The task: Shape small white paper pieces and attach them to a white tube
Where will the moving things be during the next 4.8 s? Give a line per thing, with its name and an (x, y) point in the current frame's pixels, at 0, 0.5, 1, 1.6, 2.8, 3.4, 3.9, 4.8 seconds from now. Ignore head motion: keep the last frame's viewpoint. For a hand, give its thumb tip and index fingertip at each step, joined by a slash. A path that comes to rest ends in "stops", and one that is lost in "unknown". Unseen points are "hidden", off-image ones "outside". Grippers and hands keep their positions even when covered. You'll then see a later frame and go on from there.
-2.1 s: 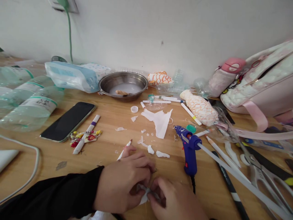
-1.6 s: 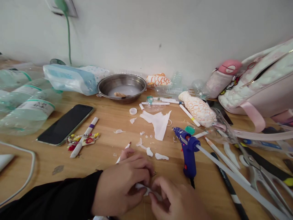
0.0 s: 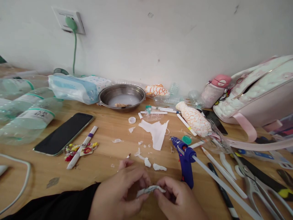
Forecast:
small white paper-wrapped piece: (151, 189) (152, 190) (151, 192) (152, 183) (151, 185) (149, 187) (152, 186) (151, 183)
left hand: (141, 194)/(147, 192) (142, 186)/(145, 192) (142, 193)/(147, 200) (137, 189)/(151, 180) (153, 188)/(140, 197) (154, 196)/(146, 191) (146, 186)/(151, 184) (146, 182)/(146, 182)
right hand: (155, 193)/(154, 198) (160, 192)/(151, 188) (153, 195)/(150, 199) (157, 178)/(160, 188) (158, 193)/(152, 181) (154, 187)/(152, 193) (157, 181)/(157, 191) (150, 186)/(152, 188)

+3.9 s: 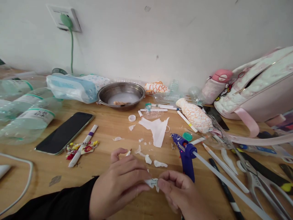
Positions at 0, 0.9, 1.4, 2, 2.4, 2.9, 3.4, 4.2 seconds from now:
small white paper-wrapped piece: (152, 183) (152, 179) (152, 182) (150, 184) (151, 181) (152, 177) (147, 163) (132, 144)
torn white tissue sheet: (156, 129) (156, 129) (156, 129) (156, 129) (156, 129) (156, 129) (156, 129) (144, 131)
left hand: (147, 183)/(152, 181) (147, 179)/(147, 178) (149, 181)/(147, 181) (144, 185)/(152, 186) (148, 180)/(147, 184) (149, 175)/(152, 173) (146, 161)/(144, 165) (132, 141)/(128, 143)
right hand: (157, 177)/(158, 187) (151, 182)/(153, 184) (152, 186)/(152, 183) (153, 186)/(152, 190) (156, 184)/(152, 190) (157, 189)/(155, 194) (158, 186)/(157, 190) (144, 139)/(143, 140)

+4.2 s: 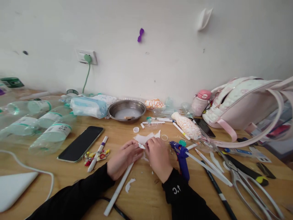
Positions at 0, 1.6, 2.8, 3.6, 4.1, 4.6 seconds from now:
small white paper-wrapped piece: (141, 146) (137, 144) (133, 141) (136, 145) (135, 145) (134, 147)
torn white tissue sheet: (147, 139) (147, 146) (145, 159) (146, 165) (147, 165) (149, 163)
right hand: (148, 145)/(147, 146) (147, 138)/(147, 139) (147, 140)/(146, 146) (138, 149)/(139, 151) (138, 150)/(139, 154) (141, 149)/(139, 152)

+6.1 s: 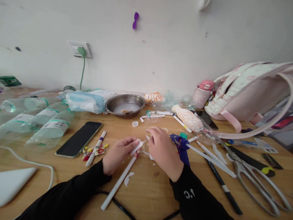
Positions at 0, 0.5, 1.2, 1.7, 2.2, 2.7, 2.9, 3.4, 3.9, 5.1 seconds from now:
small white paper-wrapped piece: (138, 146) (146, 162) (147, 156) (148, 161) (146, 156) (147, 160) stops
torn white tissue sheet: (151, 156) (159, 135) stops
left hand: (141, 143)/(140, 148) (152, 159)/(148, 150) (151, 151)/(147, 154) (152, 163)/(152, 160) (150, 156)/(150, 162) (153, 157)/(150, 164) (155, 158)/(149, 167) (153, 157)/(151, 161) (152, 158)/(148, 161) (154, 159)/(146, 161)
right hand: (152, 139)/(146, 131) (151, 159)/(149, 163) (158, 159)/(152, 158) (157, 163)/(155, 165) (156, 160)/(153, 165) (154, 160)/(150, 163) (153, 160)/(150, 163) (155, 157)/(151, 159) (152, 159)/(149, 162) (152, 159)/(153, 165)

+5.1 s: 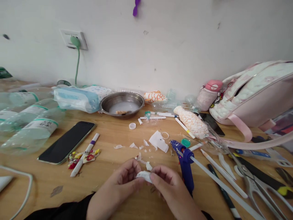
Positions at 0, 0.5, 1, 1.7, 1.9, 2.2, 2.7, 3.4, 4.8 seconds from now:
small white paper-wrapped piece: (145, 176) (146, 176) (144, 178) (142, 177) (142, 175) (143, 176) (144, 176) (142, 180) (145, 183)
left hand: (150, 177)/(141, 177) (146, 173)/(141, 181) (146, 178)/(142, 183) (147, 176)/(142, 182) (146, 176)/(142, 180) (147, 177)/(147, 175) (146, 173)/(142, 180) (148, 179)/(144, 180) (148, 178)/(146, 183)
right hand: (149, 174)/(149, 180) (148, 179)/(147, 180) (149, 178)/(147, 183) (147, 181)/(143, 181) (147, 181)/(143, 181) (149, 180)/(145, 182) (146, 178)/(146, 181) (146, 176)/(146, 180) (149, 184)/(145, 184)

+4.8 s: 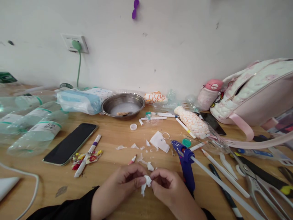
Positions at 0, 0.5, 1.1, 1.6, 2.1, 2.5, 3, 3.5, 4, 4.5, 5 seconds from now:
small white paper-wrapped piece: (146, 183) (144, 188) (147, 178) (148, 176) (147, 179) (147, 177) (146, 182) (148, 175) (148, 177) (147, 175) (148, 174)
left hand: (149, 178)/(148, 183) (150, 183)/(148, 188) (148, 180)/(152, 180) (148, 177)/(144, 184) (148, 177)/(145, 189) (148, 179)/(143, 188) (149, 177)/(146, 194) (147, 179)/(142, 187) (150, 177)/(147, 184) (147, 181)/(146, 184) (148, 177)/(142, 186)
right hand: (150, 185)/(147, 184) (146, 185)/(149, 189) (150, 179)/(150, 183) (150, 178)/(149, 182) (150, 178)/(150, 181) (149, 177)/(149, 181) (150, 176)/(147, 176) (148, 178)/(146, 175) (148, 178)/(144, 173) (149, 174)/(147, 178) (150, 173)/(149, 173)

